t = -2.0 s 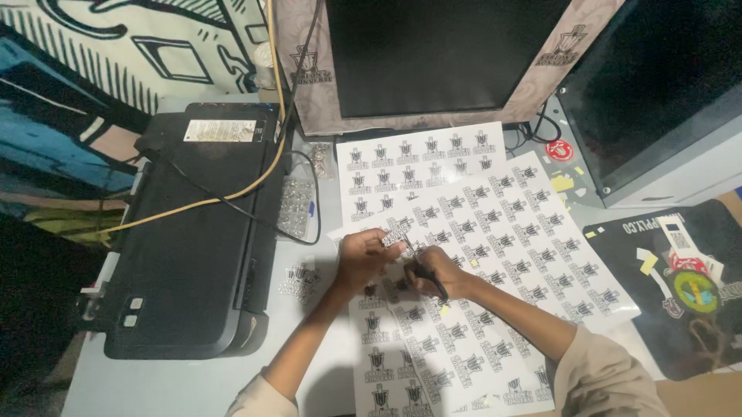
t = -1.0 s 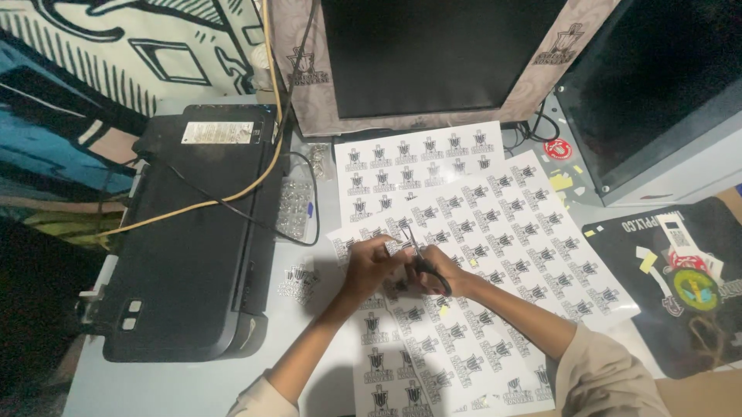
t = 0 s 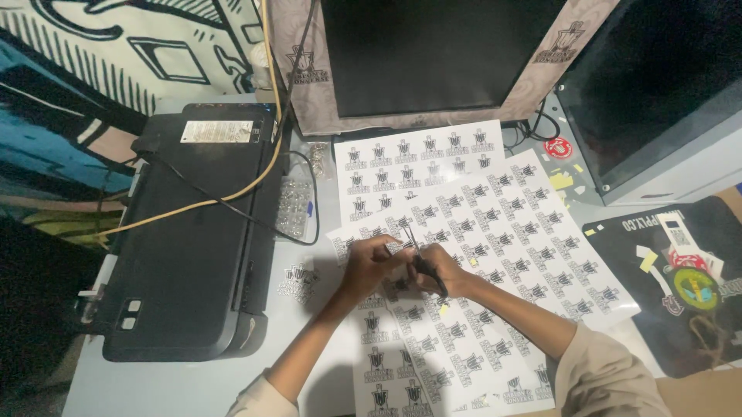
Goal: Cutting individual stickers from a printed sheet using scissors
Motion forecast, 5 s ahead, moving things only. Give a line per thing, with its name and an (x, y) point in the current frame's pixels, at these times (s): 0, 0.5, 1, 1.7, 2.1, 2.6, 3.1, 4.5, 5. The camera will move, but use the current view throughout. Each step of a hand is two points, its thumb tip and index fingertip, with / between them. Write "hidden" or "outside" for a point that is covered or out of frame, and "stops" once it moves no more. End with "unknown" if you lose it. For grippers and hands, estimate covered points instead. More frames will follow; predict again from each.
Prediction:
black-handled scissors: (420, 261) (419, 261) (419, 261) (422, 257) (442, 239) (440, 237) (442, 226) (438, 232) (447, 229)
partly cut printed sticker sheet: (493, 276) (493, 276) (493, 276) (493, 276) (493, 276) (493, 276) (493, 276) (493, 276) (507, 281)
small cut-out logo sticker: (397, 247) (396, 247) (396, 247) (398, 248) (401, 248) (398, 246) (336, 251) (305, 272) (302, 274)
left hand: (407, 256)/(402, 256) (405, 255)/(402, 254) (407, 256)/(404, 255) (407, 260)/(401, 256) (404, 260)/(399, 260) (397, 247)/(398, 251) (335, 255)/(332, 249) (314, 281)/(291, 257) (364, 287)/(358, 260)
right hand: (409, 282)/(418, 285) (406, 285)/(416, 287) (404, 286)/(417, 288) (406, 277)/(421, 290) (422, 248)/(420, 258) (408, 245)/(409, 249) (415, 236)/(413, 241) (412, 242)/(411, 253) (423, 237)/(422, 244)

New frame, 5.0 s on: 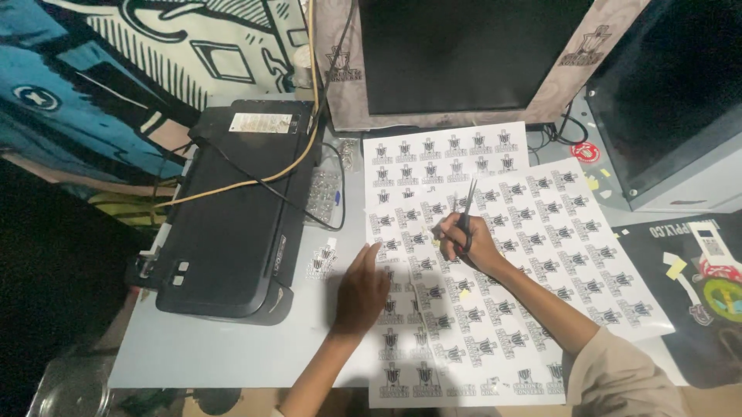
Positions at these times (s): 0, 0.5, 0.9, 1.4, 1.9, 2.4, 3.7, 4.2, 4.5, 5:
black-handled scissors: (465, 220) (463, 221) (448, 252) (426, 289) (426, 284) (422, 283) (421, 279) (422, 276) stops
left hand: (383, 270)/(379, 244) (388, 249)/(373, 234) (397, 243)/(398, 224) (397, 240)/(394, 226) (401, 244)/(397, 228) stops
right hand: (441, 226)/(440, 233) (438, 229)/(436, 239) (435, 269)/(428, 276) (416, 284)/(433, 318) (418, 274)/(426, 327) (414, 279)/(416, 307) (417, 277)/(419, 305) (419, 278)/(418, 309) (426, 270)/(419, 302) (420, 274)/(421, 305)

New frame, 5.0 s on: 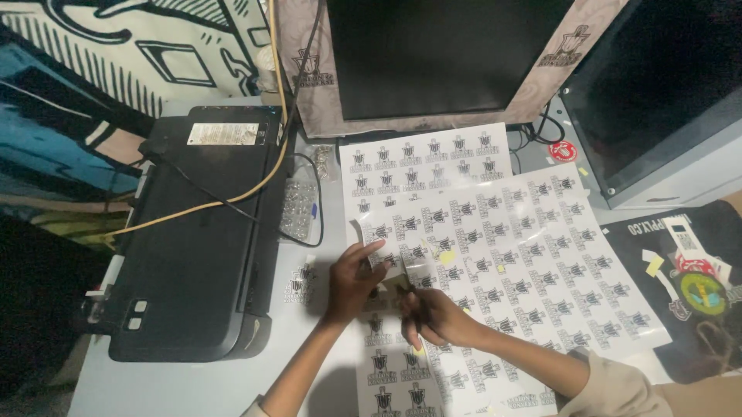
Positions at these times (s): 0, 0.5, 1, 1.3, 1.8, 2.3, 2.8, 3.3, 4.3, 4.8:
black-handled scissors: (410, 291) (410, 289) (411, 286) (410, 285) (410, 283) (411, 280) (411, 280) (432, 282) (430, 265) (428, 266)
partly cut printed sticker sheet: (511, 290) (511, 289) (511, 289) (512, 288) (512, 288) (512, 288) (511, 290) (517, 297) (527, 316) (525, 314)
left hand: (388, 263)/(383, 243) (388, 264)/(383, 243) (388, 264)/(383, 243) (390, 267)/(384, 244) (393, 267)/(388, 242) (393, 268)/(387, 244) (393, 269)/(387, 244) (393, 281)/(386, 241) (393, 283)/(391, 240) (386, 285)/(387, 247)
right hand: (408, 294)/(411, 327) (409, 296)/(405, 320) (406, 295)/(411, 321) (404, 292)/(405, 313) (405, 293)/(403, 309) (405, 293)/(402, 305) (406, 290)/(402, 301) (442, 296)/(458, 313) (439, 279)/(457, 283) (434, 283)/(453, 282)

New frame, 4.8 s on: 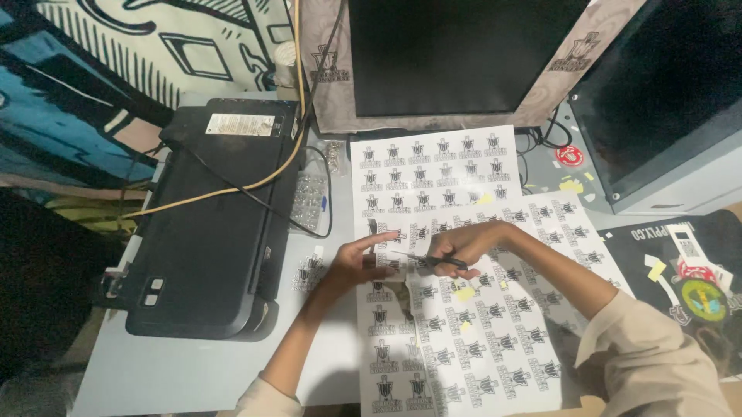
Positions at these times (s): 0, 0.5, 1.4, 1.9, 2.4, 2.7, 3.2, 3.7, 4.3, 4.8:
black-handled scissors: (431, 261) (430, 260) (425, 258) (423, 259) (420, 256) (418, 256) (415, 257) stops
right hand: (437, 277)/(455, 277) (435, 278)/(451, 276) (428, 277)/(447, 274) (424, 278)/(443, 275) (419, 276)/(440, 272) (415, 277)/(439, 273) (417, 274)/(436, 270) (415, 276)/(436, 271) (414, 276)/(437, 270) (415, 274)/(430, 273)

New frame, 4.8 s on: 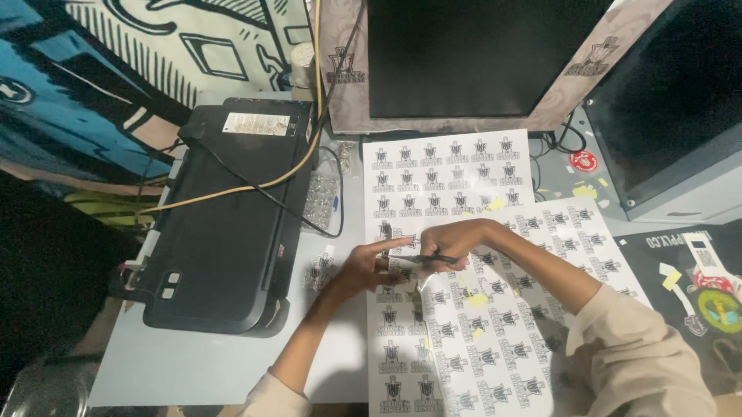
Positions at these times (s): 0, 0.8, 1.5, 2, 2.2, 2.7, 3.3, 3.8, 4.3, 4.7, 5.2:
black-handled scissors: (423, 258) (421, 260) (420, 261) (420, 262) (420, 262) (420, 264) (419, 263) (444, 230) (457, 262) (452, 287) (455, 285)
left hand: (401, 282)/(408, 241) (401, 285)/(412, 243) (401, 287)/(410, 242) (400, 287)/(409, 242) (400, 289)/(409, 244) (399, 290)/(409, 242) (399, 293)/(408, 247) (405, 286)/(402, 235) (411, 265)/(407, 248) (430, 287)/(428, 275) (413, 263)/(410, 267)
right hand: (426, 276)/(441, 275) (420, 277)/(443, 275) (419, 279)/(440, 277) (419, 280)/(440, 278) (416, 283)/(443, 279) (408, 292)/(435, 290) (424, 283)/(446, 279) (436, 250)/(447, 255) (465, 272)/(463, 298) (461, 295)/(468, 323) (466, 296)/(473, 320)

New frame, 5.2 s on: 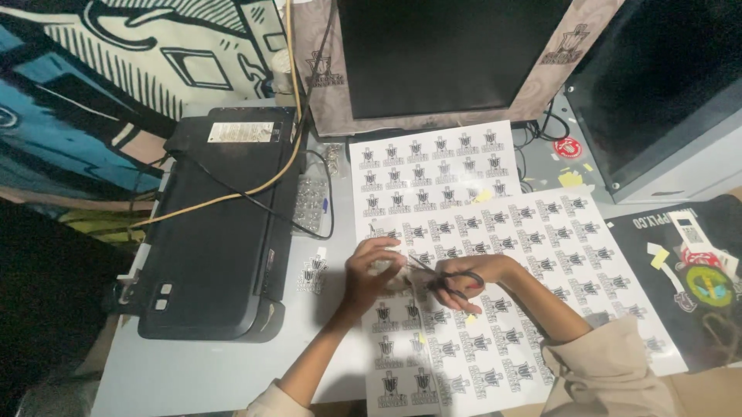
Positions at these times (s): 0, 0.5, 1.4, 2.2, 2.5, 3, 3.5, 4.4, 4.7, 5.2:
black-handled scissors: (442, 277) (462, 229) (427, 252) (410, 257) (411, 260) (409, 262) (410, 264) (416, 267) stops
left hand: (402, 259)/(399, 263) (377, 238)/(376, 241) (437, 281)/(426, 251) (419, 268)/(427, 272) (419, 271)/(426, 272) (421, 272)/(424, 271) (423, 275)/(424, 272) (422, 280)/(425, 280) stops
right hand: (452, 287)/(462, 310) (444, 247)/(446, 250) (414, 273)/(405, 256) (485, 317)/(442, 298) (508, 208)/(495, 188) (485, 202)/(479, 176) (464, 230)/(453, 205) (478, 220)/(473, 193) (510, 213)/(502, 194) (510, 224)/(503, 210)

